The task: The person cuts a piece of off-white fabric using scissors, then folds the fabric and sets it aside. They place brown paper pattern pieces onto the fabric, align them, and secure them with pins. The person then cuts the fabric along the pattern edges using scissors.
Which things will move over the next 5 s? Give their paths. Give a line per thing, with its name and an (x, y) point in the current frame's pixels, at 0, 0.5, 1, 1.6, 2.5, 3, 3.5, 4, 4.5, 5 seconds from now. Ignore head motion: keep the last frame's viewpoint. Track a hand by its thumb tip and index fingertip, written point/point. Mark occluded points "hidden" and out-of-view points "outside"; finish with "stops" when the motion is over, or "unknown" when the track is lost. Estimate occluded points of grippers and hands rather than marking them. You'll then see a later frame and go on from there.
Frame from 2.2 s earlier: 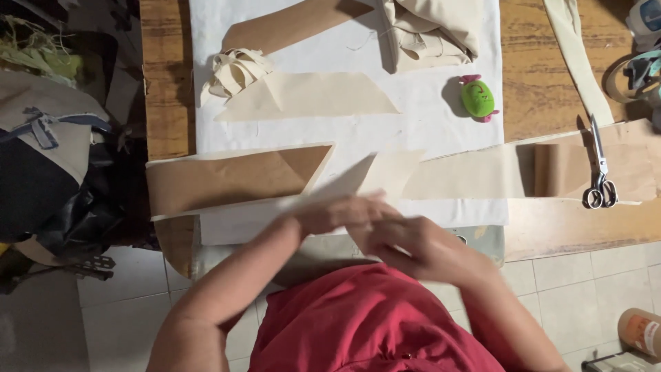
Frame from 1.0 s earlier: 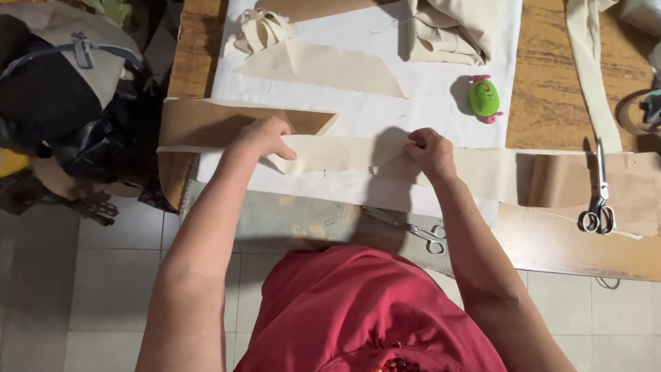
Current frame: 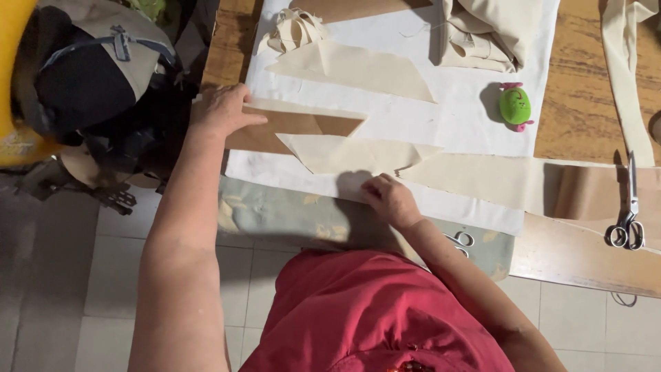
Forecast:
short off-white fabric strip with angled ends: (356, 156) (356, 156) (356, 156) (356, 156) (363, 151) (361, 133) (343, 125) stops
long narrow brown pattern on fabric: (271, 126) (267, 122) (269, 124) (241, 109) (239, 101) (238, 101) (237, 100) (234, 104) (226, 108) (223, 107)
left hand: (267, 124)/(248, 105) (256, 117)/(248, 99) (258, 117)/(252, 103) (230, 101)/(243, 76) (289, 101)/(294, 76) (298, 109)/(301, 89) (277, 102)/(261, 73) (271, 108)/(256, 95) (260, 108)/(246, 97) (257, 109)/(242, 98)
right hand: (364, 196)/(366, 186) (355, 190)/(361, 183) (354, 190)/(360, 181) (329, 171)/(337, 162) (295, 148)/(299, 145) (309, 110)/(313, 116) (267, 144)/(266, 133) (267, 141)/(265, 130) (280, 148)/(285, 136) (282, 147)/(282, 117)

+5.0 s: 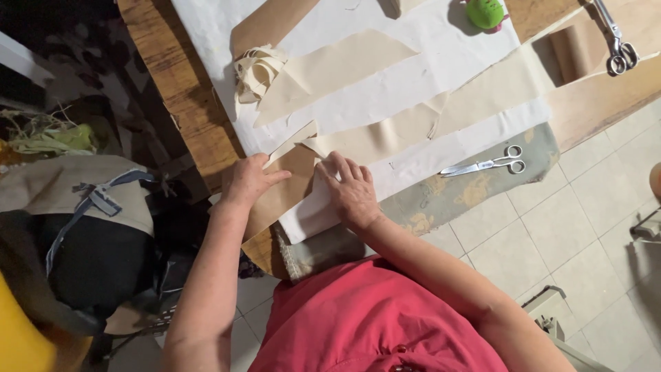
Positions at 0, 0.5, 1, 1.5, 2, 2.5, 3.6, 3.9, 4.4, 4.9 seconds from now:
short off-white fabric strip with angled ends: (380, 137) (353, 115) (360, 146) (373, 155) (365, 158) (371, 160) (412, 173) (466, 161) (391, 173) (377, 163)
left hand: (290, 174)/(266, 174) (290, 175)/(263, 162) (303, 169)/(298, 156) (330, 172)/(307, 144) (310, 157)/(307, 148) (318, 155)/(311, 153) (298, 170)/(287, 153) (291, 154)/(285, 158) (292, 155)/(285, 152) (308, 149)/(315, 145)
right hand: (335, 192)/(318, 166) (336, 151)/(338, 123) (417, 154)/(423, 137) (420, 159)/(424, 144) (422, 156)/(427, 148) (429, 162)/(435, 152) (466, 173)/(476, 162) (521, 164)/(529, 155) (340, 163)/(333, 148) (426, 191)/(438, 173)

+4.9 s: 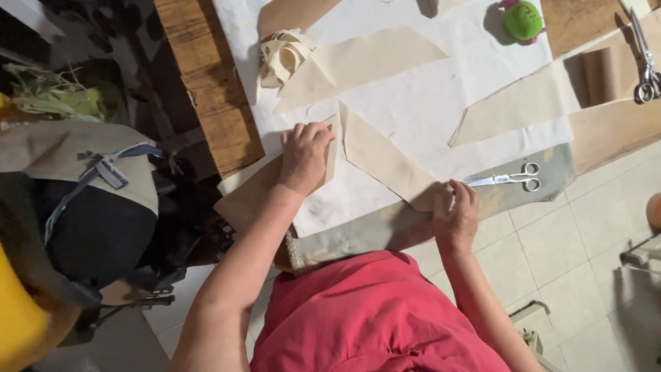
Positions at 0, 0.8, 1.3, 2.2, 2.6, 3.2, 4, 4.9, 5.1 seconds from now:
short off-white fabric strip with angled ends: (390, 163) (404, 167) (405, 168) (403, 169) (403, 169) (402, 169) (402, 167) (413, 170) (416, 172)
short brown paper pattern piece: (297, 10) (297, 10) (297, 10) (297, 10) (297, 10) (297, 10) (297, 10) (297, 10) outside
left hand: (324, 142)/(332, 139) (350, 130)/(343, 127) (341, 140)/(347, 121) (345, 141)/(344, 132) (345, 138)/(340, 136) (346, 134)/(345, 129) (325, 149)/(330, 129) (282, 31)/(252, 6) (267, 9)/(270, 3)
right hand: (437, 199)/(453, 182) (462, 190)/(467, 190) (467, 190)/(476, 185) (463, 185)/(473, 177) (463, 182)/(477, 174) (464, 181)/(479, 174) (463, 181)/(478, 174) (486, 187)/(494, 181) (491, 188)/(494, 183)

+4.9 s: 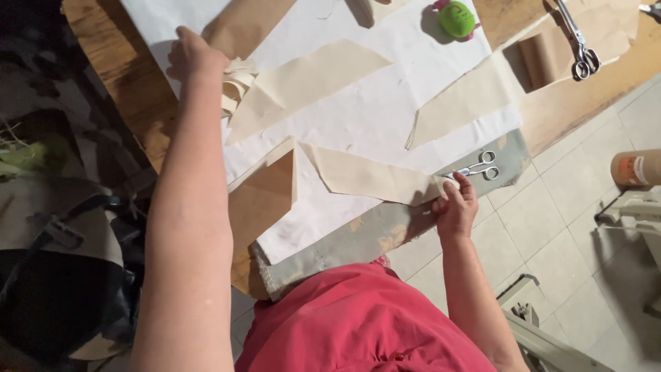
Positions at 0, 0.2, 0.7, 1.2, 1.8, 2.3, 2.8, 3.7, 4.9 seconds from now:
short off-white fabric strip with angled ends: (374, 178) (377, 180) (392, 185) stops
short brown paper pattern piece: (253, 18) (250, 8) (318, 69) (359, 205) (381, 217) (388, 215) (385, 219) (377, 215) (342, 146)
wide tie-shaped brown paper pattern: (578, 43) (578, 43) (578, 43) (586, 30) (590, 24) (587, 32) (583, 36) (550, 65) (535, 78)
left hand: (223, 59)/(188, 39) (203, 41)/(205, 35) (268, 134)/(253, 132) (327, 247)/(309, 240) (354, 251)/(333, 243) (361, 241)/(345, 234) (354, 248)/(341, 239) (347, 237)/(329, 228) (290, 177)/(286, 173)
right hand: (447, 183)/(454, 176) (452, 184)/(455, 178) (569, 98)/(574, 105) (562, 57)/(568, 65) (595, 33)/(595, 28) (571, 49)/(577, 55) (565, 51)/(563, 51) (481, 112)/(473, 100) (401, 124)/(409, 116)

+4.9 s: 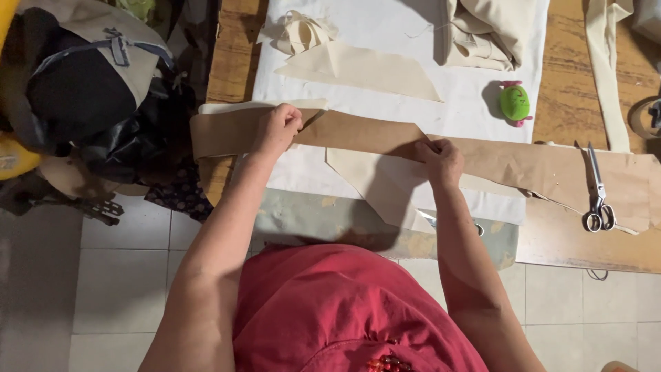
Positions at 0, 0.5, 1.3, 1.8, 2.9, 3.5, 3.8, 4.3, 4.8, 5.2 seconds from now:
left hand: (301, 122)/(301, 118) (315, 146)/(303, 124) (310, 147)/(301, 122) (305, 150)/(303, 126) (305, 147)/(316, 130) (307, 147)/(317, 132) (307, 147)/(317, 133) (306, 148)/(318, 133) (306, 149)/(316, 133) (305, 148)/(302, 117)
right hand: (417, 145)/(428, 146) (414, 144)/(430, 144) (431, 144)/(450, 142) (437, 131)/(451, 132) (449, 161)/(445, 165) (477, 143)/(478, 147) (476, 132)/(476, 135) (446, 137)/(444, 141) stops

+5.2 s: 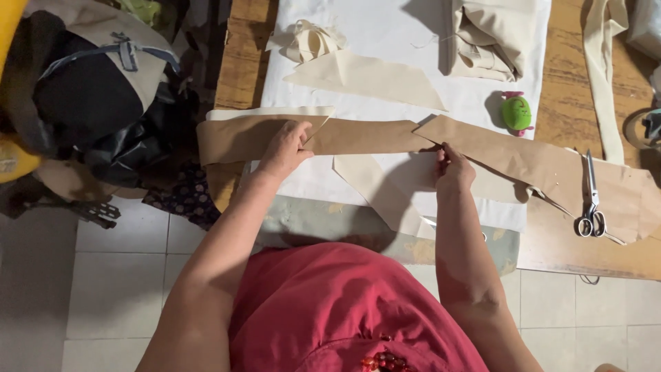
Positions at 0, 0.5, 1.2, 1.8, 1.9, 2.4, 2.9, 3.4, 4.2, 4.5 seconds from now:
short brown paper pattern piece: (372, 136) (368, 139) (348, 135) (367, 128) (370, 130) (368, 136) (366, 134) (367, 117) (371, 128) (372, 129)
left hand: (311, 155)/(309, 125) (310, 161)/(310, 141) (290, 144)/(288, 145) (307, 116)/(305, 124) (314, 124)/(308, 144) (308, 143)/(302, 149) (310, 132)/(305, 133) (317, 117)/(318, 117) (306, 142)/(306, 127) (305, 138)/(314, 132)
right hand: (447, 145)/(446, 149) (428, 156)/(438, 147) (442, 160)/(461, 135) (442, 117)/(450, 107) (447, 111)/(455, 102) (435, 127)/(449, 116) (414, 145)/(417, 133) (427, 132)/(428, 130) (407, 137)/(413, 147) (408, 135)/(417, 144)

